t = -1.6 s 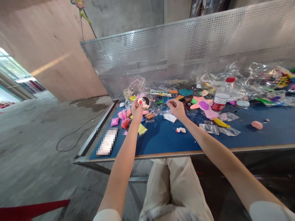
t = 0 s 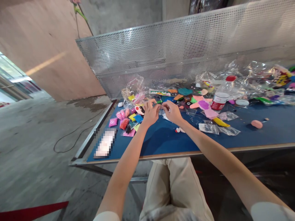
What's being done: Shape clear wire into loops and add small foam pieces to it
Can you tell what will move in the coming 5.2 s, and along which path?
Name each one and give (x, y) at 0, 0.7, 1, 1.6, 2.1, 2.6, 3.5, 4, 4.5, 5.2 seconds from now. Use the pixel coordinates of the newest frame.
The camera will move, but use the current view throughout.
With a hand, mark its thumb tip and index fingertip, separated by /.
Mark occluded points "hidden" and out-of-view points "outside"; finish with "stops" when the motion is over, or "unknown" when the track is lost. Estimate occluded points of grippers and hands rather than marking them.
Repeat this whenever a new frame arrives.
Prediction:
looped clear wire: (160, 115) (160, 121) (161, 121) (160, 121) (160, 123) (160, 122) (160, 113) stops

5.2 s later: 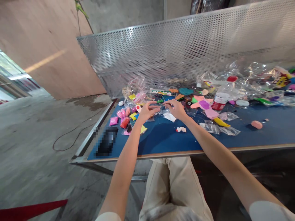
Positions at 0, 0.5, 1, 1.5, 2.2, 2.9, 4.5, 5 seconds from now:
looped clear wire: (161, 112) (162, 113) (162, 114) (162, 114) (162, 115) (163, 126) stops
black smartphone: (106, 142) (106, 142) (106, 142) (106, 142) (106, 142) (106, 142) hidden (131, 133)
left hand: (161, 108)/(157, 103) (163, 110)/(162, 108) (162, 109)/(161, 105) (161, 108)/(161, 107) (161, 108)/(162, 107) (162, 117)/(159, 119) unknown
right hand: (165, 105)/(162, 106) (164, 107)/(163, 108) (163, 106)/(163, 108) (164, 104)/(164, 107) (165, 104)/(163, 107) (191, 111)/(190, 112) (178, 105)/(179, 107) (173, 105)/(174, 106)

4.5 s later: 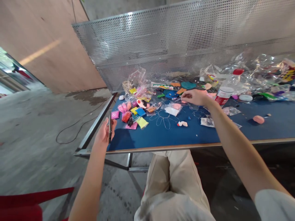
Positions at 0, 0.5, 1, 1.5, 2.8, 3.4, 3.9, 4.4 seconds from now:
black smartphone: hidden (132, 127) (139, 128) (143, 127) (139, 125) (138, 125) (124, 126) (106, 128)

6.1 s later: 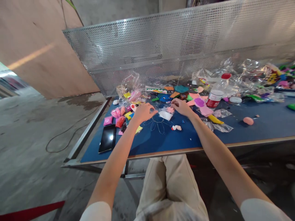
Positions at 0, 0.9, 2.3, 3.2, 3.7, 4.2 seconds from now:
looped clear wire: (157, 125) (156, 126) (155, 111) stops
left hand: (156, 112)/(154, 111) (155, 117)/(154, 115) (155, 105)/(154, 104) (156, 109)/(158, 106) (155, 109)/(156, 107) (153, 109)/(158, 107)
right hand: (171, 105)/(172, 105) (163, 104)/(163, 105) (162, 99)/(161, 100) (158, 105)/(158, 107) (157, 107)/(157, 109) (156, 109)/(157, 110)

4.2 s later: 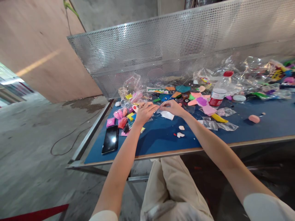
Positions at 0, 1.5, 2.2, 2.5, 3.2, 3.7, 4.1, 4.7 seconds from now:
left hand: (155, 109)/(160, 107) (159, 109)/(159, 110) (158, 111)/(158, 113) (158, 113)/(158, 114) (159, 113)/(158, 115) (159, 116)/(158, 116) (160, 114)/(159, 115) (156, 109)/(157, 110)
right hand: (158, 109)/(159, 110) (160, 107)/(160, 110) (159, 109)/(160, 111) (159, 110)/(159, 113) (159, 114)/(160, 115) (159, 115)/(159, 116) (162, 111)/(162, 115) (158, 112)/(159, 112)

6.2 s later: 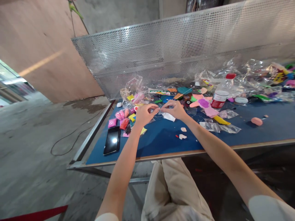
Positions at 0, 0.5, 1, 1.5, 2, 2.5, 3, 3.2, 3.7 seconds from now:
looped clear wire: (159, 114) (160, 114) (160, 115) (161, 116) (160, 121) (160, 119) (160, 118) (158, 109) (158, 110)
left hand: (160, 109)/(158, 110) (159, 108)/(160, 109) (159, 108)/(160, 109) (161, 110)/(161, 109) (159, 109)/(162, 108) (160, 108)/(160, 109) (159, 106)/(157, 107) (153, 101)/(149, 99) (158, 102)/(160, 103)
right hand: (159, 110)/(161, 112) (161, 108)/(162, 110) (160, 109)/(161, 111) (160, 108)/(162, 110) (160, 108)/(163, 109) (160, 109)/(161, 110) (160, 108)/(161, 110) (164, 100)/(164, 103) (160, 105)/(158, 108)

